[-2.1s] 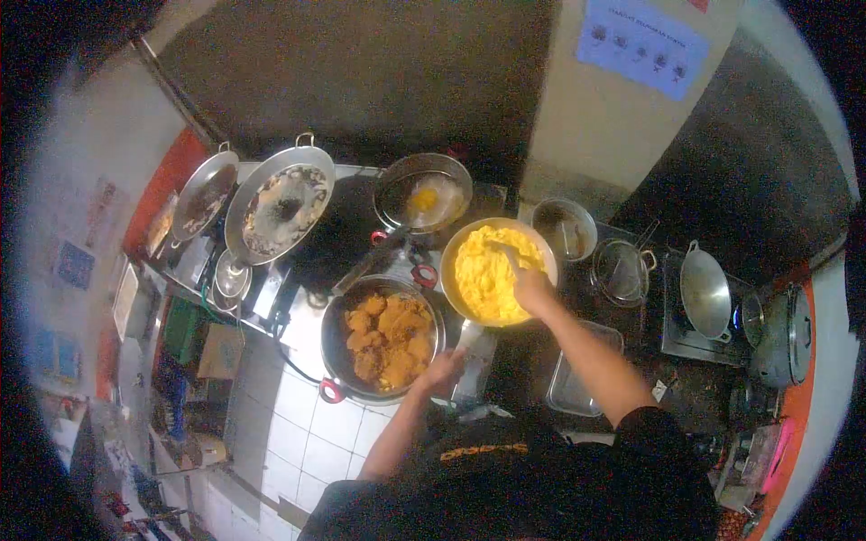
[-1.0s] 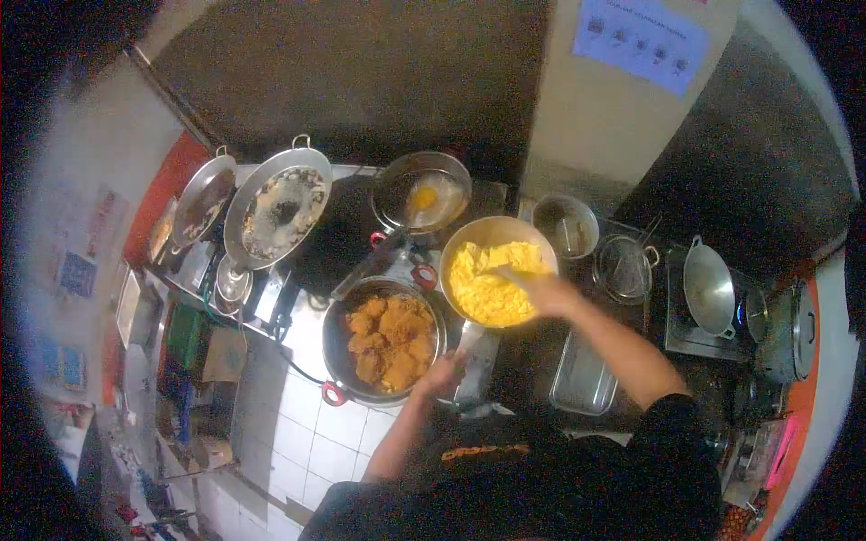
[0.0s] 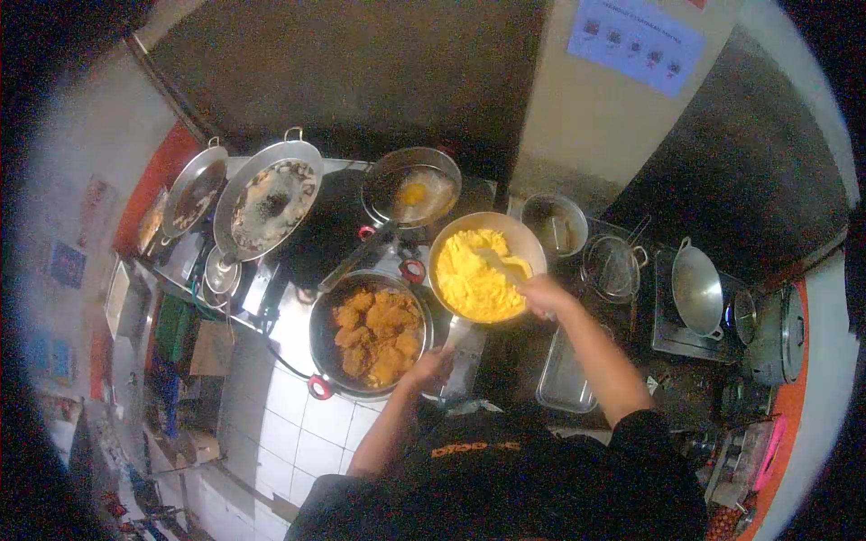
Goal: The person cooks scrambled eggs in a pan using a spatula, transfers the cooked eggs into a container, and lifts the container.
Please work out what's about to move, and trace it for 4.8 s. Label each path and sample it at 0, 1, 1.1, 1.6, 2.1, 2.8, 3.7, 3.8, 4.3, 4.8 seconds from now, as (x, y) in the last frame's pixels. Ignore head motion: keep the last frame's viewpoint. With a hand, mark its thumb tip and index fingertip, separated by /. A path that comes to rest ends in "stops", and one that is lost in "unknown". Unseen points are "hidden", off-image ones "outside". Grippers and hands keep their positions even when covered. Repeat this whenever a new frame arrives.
gray spatula: (503, 266) (505, 247) (500, 252) (505, 278) (517, 241) (521, 267) (504, 269) (501, 279) (516, 290) (523, 258)
left hand: (452, 347)/(453, 356) (448, 355)/(455, 357) (449, 354)/(454, 356) (447, 355)/(453, 358) (448, 353)/(453, 347) (450, 352)/(453, 354) (481, 353)/(484, 369) (482, 353)/(486, 369) (513, 349)/(527, 359) (509, 353)/(516, 370)
right hand: (520, 289)/(524, 297) (512, 252)/(524, 265) (507, 259)/(518, 269) (520, 295)/(509, 282) (512, 247)/(515, 253) (552, 277)/(555, 273) (515, 289)/(510, 280) (512, 290)/(508, 284) (498, 295)/(492, 293) (517, 276)/(512, 274)

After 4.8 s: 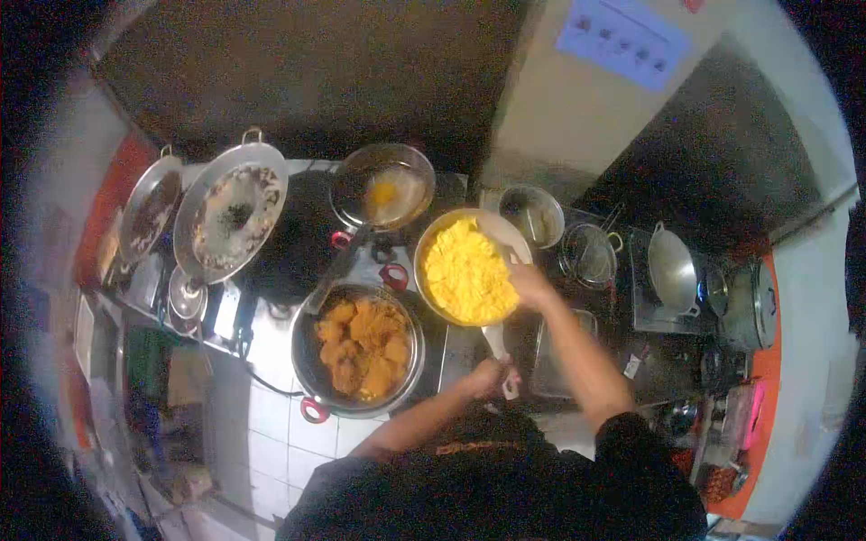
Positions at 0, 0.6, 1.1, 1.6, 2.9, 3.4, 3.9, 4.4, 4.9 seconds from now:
gray spatula: (513, 257) (502, 263) (499, 275) (498, 241) (527, 271) (507, 277) (497, 286) (468, 286) (465, 284)
left hand: (509, 354)/(516, 369) (485, 358)/(478, 365) (477, 360)/(470, 364) (460, 361)/(455, 363) (440, 351)/(437, 358) (440, 354)/(436, 360) (438, 354)/(434, 360) (442, 352)/(435, 358) (444, 352)/(442, 357)
right hand: (508, 275)/(503, 273) (513, 276)/(519, 282) (514, 301)/(507, 292) (504, 253)/(510, 261) (560, 264)/(555, 264) (531, 262)/(528, 268) (530, 275)/(528, 282) (499, 301)/(507, 311) (486, 305)/(491, 318)

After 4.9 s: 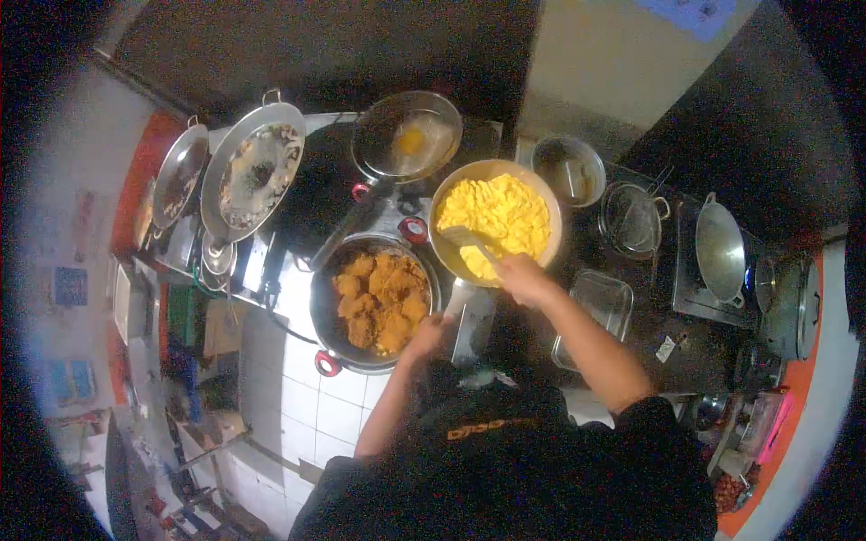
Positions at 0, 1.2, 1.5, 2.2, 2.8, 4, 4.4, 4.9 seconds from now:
gray spatula: (476, 243) (499, 254) (498, 231) (537, 221) (517, 228) (535, 239) (511, 230) (507, 237)
left hand: (454, 315)/(454, 319) (477, 321)/(482, 336) (479, 324)/(481, 336) (478, 326)/(483, 334) (475, 324)/(478, 334) (469, 322)/(471, 329) stops
right hand: (498, 268)/(503, 283) (506, 280)/(507, 279) (506, 258)/(508, 258) (543, 232)/(546, 246) (537, 251)/(521, 231) (570, 264)/(579, 274) (536, 259)/(532, 252) (530, 255)/(502, 234)

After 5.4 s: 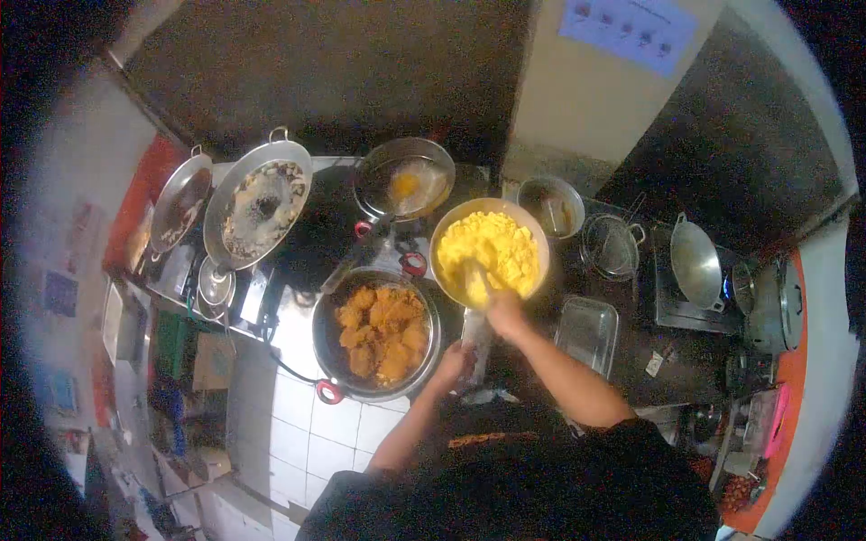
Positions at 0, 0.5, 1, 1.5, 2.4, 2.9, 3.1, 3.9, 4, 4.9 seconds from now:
gray spatula: (482, 276) (492, 263) (529, 237) (515, 285) (517, 268) (507, 252) (481, 303) (487, 261) (505, 252) (504, 258)
left hand: (471, 340)/(476, 349) (472, 340)/(475, 348) (472, 340)/(476, 350) (472, 339)/(476, 349) (488, 343)/(494, 350) (480, 343)/(486, 350) (483, 343)/(483, 345) (483, 341)/(486, 352) (483, 342)/(486, 353) (477, 341)/(481, 348)
right hand: (489, 300)/(490, 301) (502, 281)/(501, 274) (529, 248)/(532, 256) (533, 308)/(512, 275) (522, 286)/(522, 288) (534, 274)/(535, 278) (505, 326)/(500, 330) (503, 279)/(495, 268) (526, 268)/(526, 268) (520, 283)/(511, 266)

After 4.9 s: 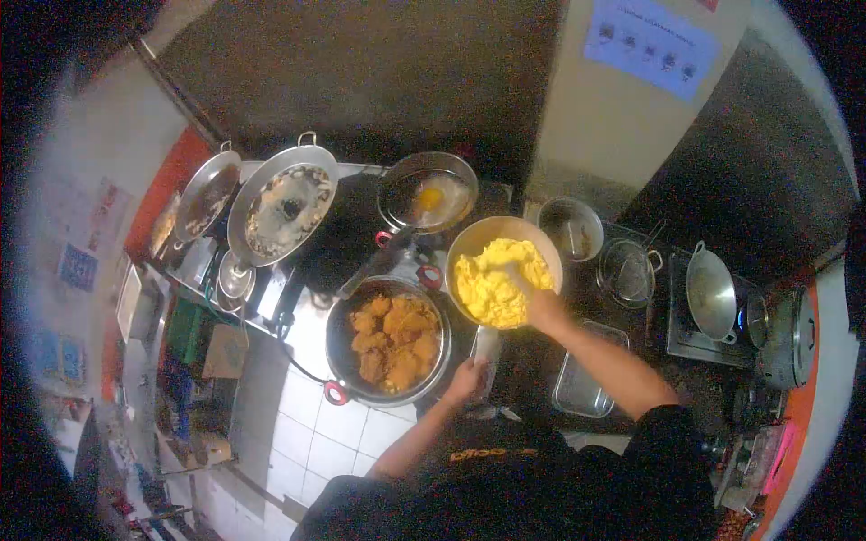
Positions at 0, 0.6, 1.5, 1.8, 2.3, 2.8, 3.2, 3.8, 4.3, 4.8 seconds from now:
gray spatula: (518, 279) (535, 280) (542, 290) (531, 294) (505, 272) (557, 273) (525, 286) (538, 271) (511, 268) (532, 276)
left hand: (484, 358)/(488, 365) (487, 360)/(489, 366) (479, 356)/(489, 362) (478, 359)/(483, 371) (479, 355)/(484, 364) (480, 361)/(481, 365) (482, 356)/(483, 365) (478, 365)/(480, 374) (466, 368)/(472, 378) (472, 357)/(476, 369)
right hand: (532, 305)/(524, 287) (545, 290)/(551, 298) (574, 306)/(564, 293) (558, 319)/(547, 304) (528, 291)/(519, 285) (555, 294)/(555, 301) (524, 305)/(526, 317) (556, 286)/(559, 294) (529, 288)/(530, 291) (552, 299)/(552, 301)

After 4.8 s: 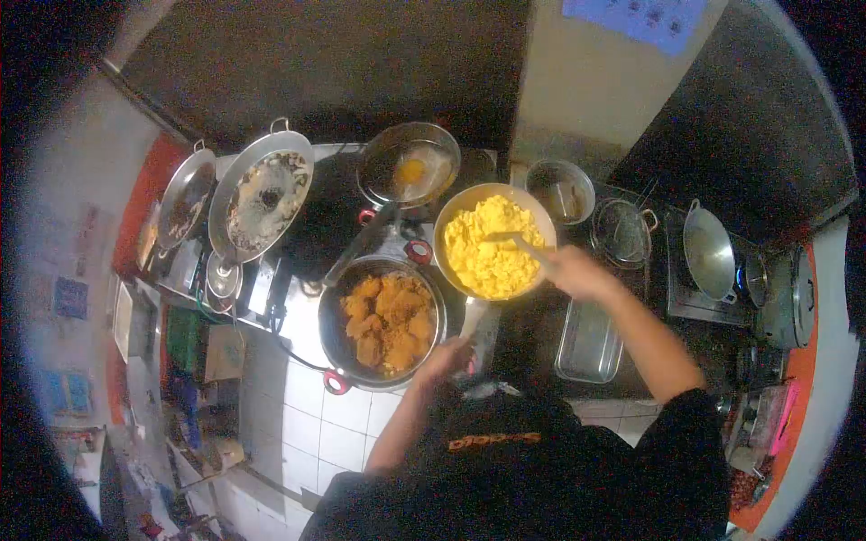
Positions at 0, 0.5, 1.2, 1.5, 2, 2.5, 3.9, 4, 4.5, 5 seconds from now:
gray spatula: (524, 245) (496, 250) (550, 238) (525, 253) (513, 232) (530, 275) (504, 267) (497, 262) (481, 272) (477, 252)
left hand: (468, 334)/(474, 345) (471, 335)/(473, 346) (478, 336)/(479, 349) (491, 336)/(493, 351) (482, 339)/(486, 352) (445, 323)/(447, 341) (451, 319)/(449, 337) (445, 325)/(444, 338) (460, 320)/(456, 333) (453, 325)/(448, 337)
right hand: (548, 268)/(548, 270) (511, 279)/(510, 283) (562, 257)/(560, 265) (518, 277)/(518, 286) (533, 254)/(523, 243) (559, 291)/(548, 276) (542, 281)/(539, 281) (529, 277)/(529, 280) (496, 297)/(497, 307) (474, 284)/(476, 284)

